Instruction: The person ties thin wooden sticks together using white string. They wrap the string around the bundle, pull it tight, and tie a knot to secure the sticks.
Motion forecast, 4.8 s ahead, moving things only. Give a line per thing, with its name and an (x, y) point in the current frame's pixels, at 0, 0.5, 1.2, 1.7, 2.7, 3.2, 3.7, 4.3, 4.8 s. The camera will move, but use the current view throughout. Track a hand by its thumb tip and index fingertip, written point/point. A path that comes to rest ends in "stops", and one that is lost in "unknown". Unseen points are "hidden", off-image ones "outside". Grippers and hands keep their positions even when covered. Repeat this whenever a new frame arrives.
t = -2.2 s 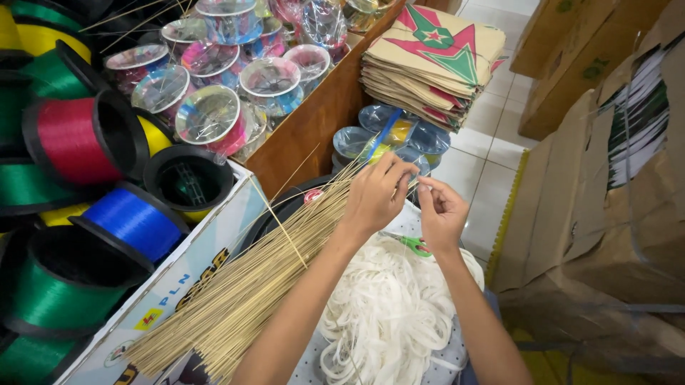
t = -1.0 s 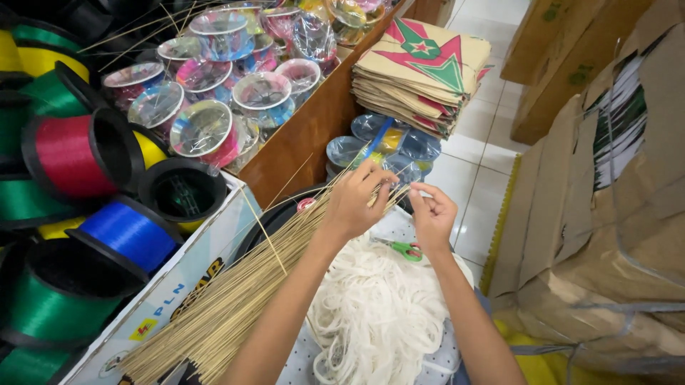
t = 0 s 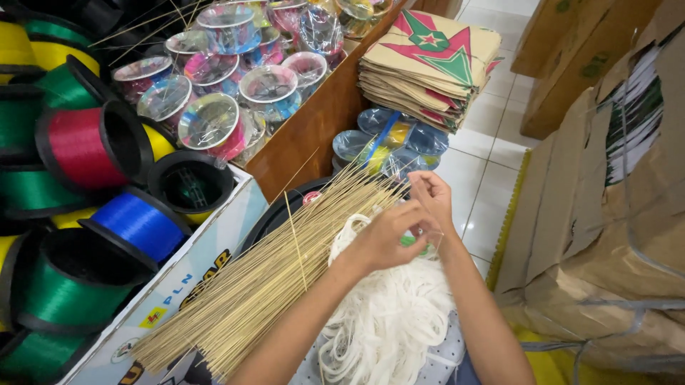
crossed thin wooden sticks with string (kite frame): (291, 219) (292, 226) (276, 230) (273, 163) (280, 147) (292, 162) (254, 193) (276, 141) (324, 191)
left hand: (431, 236)/(437, 229) (312, 203)/(301, 178) (289, 234)/(289, 229) (289, 160)/(288, 162) (301, 149)/(299, 144) (306, 166)/(305, 160) (271, 204)/(268, 191) (296, 150)/(295, 142) (334, 212)/(337, 175)
right hand: (409, 177)/(406, 174) (427, 172)/(423, 173) (433, 168)/(428, 172) (436, 170)/(432, 174) (376, 231)/(375, 234) (356, 236)/(353, 238) (343, 254)/(343, 256) (373, 230)/(371, 233) (411, 187)/(406, 189)

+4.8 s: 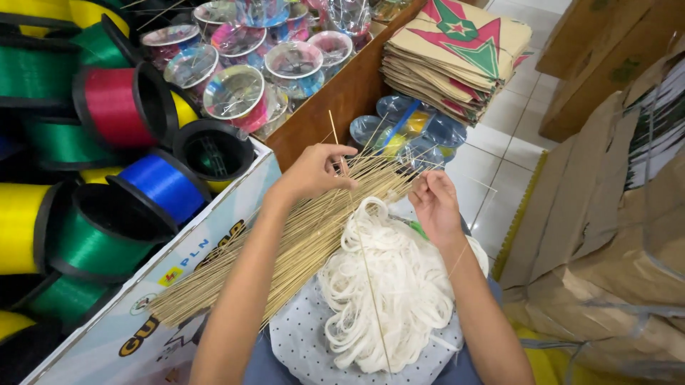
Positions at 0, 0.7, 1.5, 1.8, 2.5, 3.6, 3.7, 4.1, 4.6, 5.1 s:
crossed thin wooden sticks with string (kite frame): (345, 169) (355, 174) (373, 207) (385, 216) (390, 230) (387, 232) (386, 231) (384, 235) (384, 231) (387, 228)
left hand: (352, 190)/(358, 155) (359, 168)/(356, 133) (374, 206)/(378, 176) (385, 216)/(378, 173) (375, 185)/(380, 184) (357, 176)/(362, 174) (353, 173)/(359, 173) (349, 169)/(354, 170) (356, 177)/(357, 175) (355, 176)/(356, 174)
right hand: (430, 173)/(424, 175) (423, 170)/(419, 164) (398, 156)/(394, 153) (388, 162)/(382, 159) (379, 178)/(373, 180) (375, 194)/(371, 177) (375, 193)/(371, 177) (367, 195)/(364, 176) (369, 188)/(367, 181) (371, 185)/(370, 176)

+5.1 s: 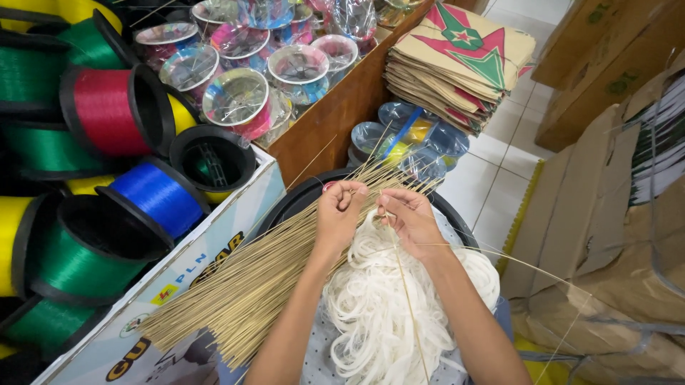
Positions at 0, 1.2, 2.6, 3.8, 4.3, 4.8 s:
left hand: (366, 192)/(366, 189) (377, 195)/(380, 195) (375, 199)/(381, 200) (373, 198)/(376, 197) (376, 201)/(382, 201) (385, 212)/(388, 209)
right hand: (381, 200)/(379, 191) (373, 205)/(371, 200) (378, 204)/(375, 194) (383, 202)/(382, 194) (395, 191)/(392, 184) (390, 197)/(386, 191)

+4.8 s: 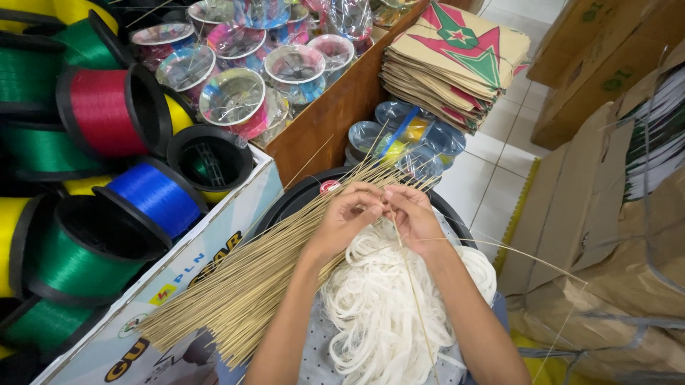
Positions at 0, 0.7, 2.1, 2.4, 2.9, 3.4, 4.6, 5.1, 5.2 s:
crossed thin wooden sticks with string (kite frame): (401, 241) (395, 245) (390, 252) (389, 251) (391, 248) stops
left hand: (382, 209)/(385, 206) (380, 199)/(377, 187) (366, 206)/(368, 196) (367, 207)/(371, 197) (361, 211)/(367, 197) (348, 204)/(356, 200) (358, 203)/(362, 209) (368, 202)/(375, 197) (367, 200)/(372, 192)
right hand: (387, 194)/(383, 189) (380, 199)/(376, 193) (370, 212)/(367, 204) (370, 211)/(368, 202) (374, 207)/(371, 196) (381, 203)/(378, 193) (383, 202)/(377, 192) (379, 203)/(373, 194) (378, 204)/(372, 194)

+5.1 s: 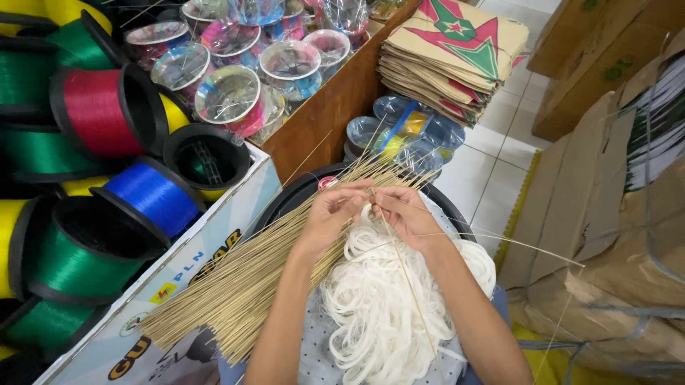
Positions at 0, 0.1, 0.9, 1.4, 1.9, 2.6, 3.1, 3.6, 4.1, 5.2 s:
left hand: (364, 197)/(371, 191) (363, 195)/(368, 187) (368, 198)/(366, 188) (367, 200)/(362, 182) (367, 199)/(368, 189) (362, 195)/(364, 193) (364, 200)/(366, 198) (364, 202)/(367, 200) (348, 198)/(353, 193) (342, 193)/(344, 201)

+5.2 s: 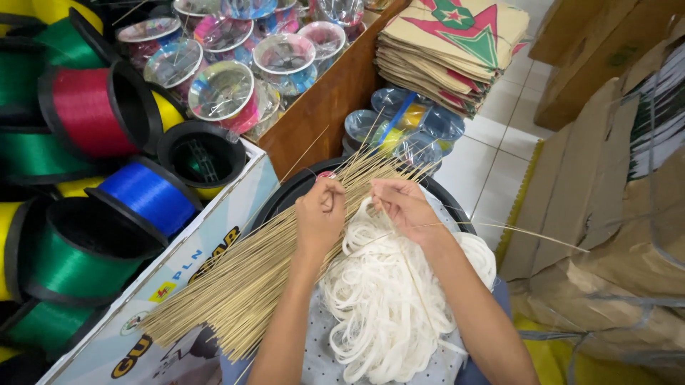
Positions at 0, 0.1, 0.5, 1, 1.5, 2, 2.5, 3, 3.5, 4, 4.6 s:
crossed thin wooden sticks with string (kite frame): (395, 231) (405, 225) (414, 214) (427, 202) (424, 205) (405, 222) (404, 214) (378, 220) (347, 223) (352, 222) (351, 217)
left hand: (338, 190)/(341, 197) (341, 187)/(344, 185) (331, 204)/(348, 192) (329, 215)/(343, 206) (322, 203)/(331, 192) (376, 212)/(373, 191) (331, 217)/(334, 209) (270, 192)/(278, 194) (243, 188)/(252, 189) (257, 187)/(271, 183) (256, 186)/(269, 182)
right hand: (377, 192)/(372, 183) (388, 184)/(383, 176) (405, 170)/(400, 162) (429, 159)/(426, 149) (423, 162)/(419, 152) (392, 178)/(387, 170) (394, 172)/(391, 164) (370, 188)/(364, 174) (358, 189)/(352, 187) (362, 203)/(364, 203) (398, 156)/(396, 156)

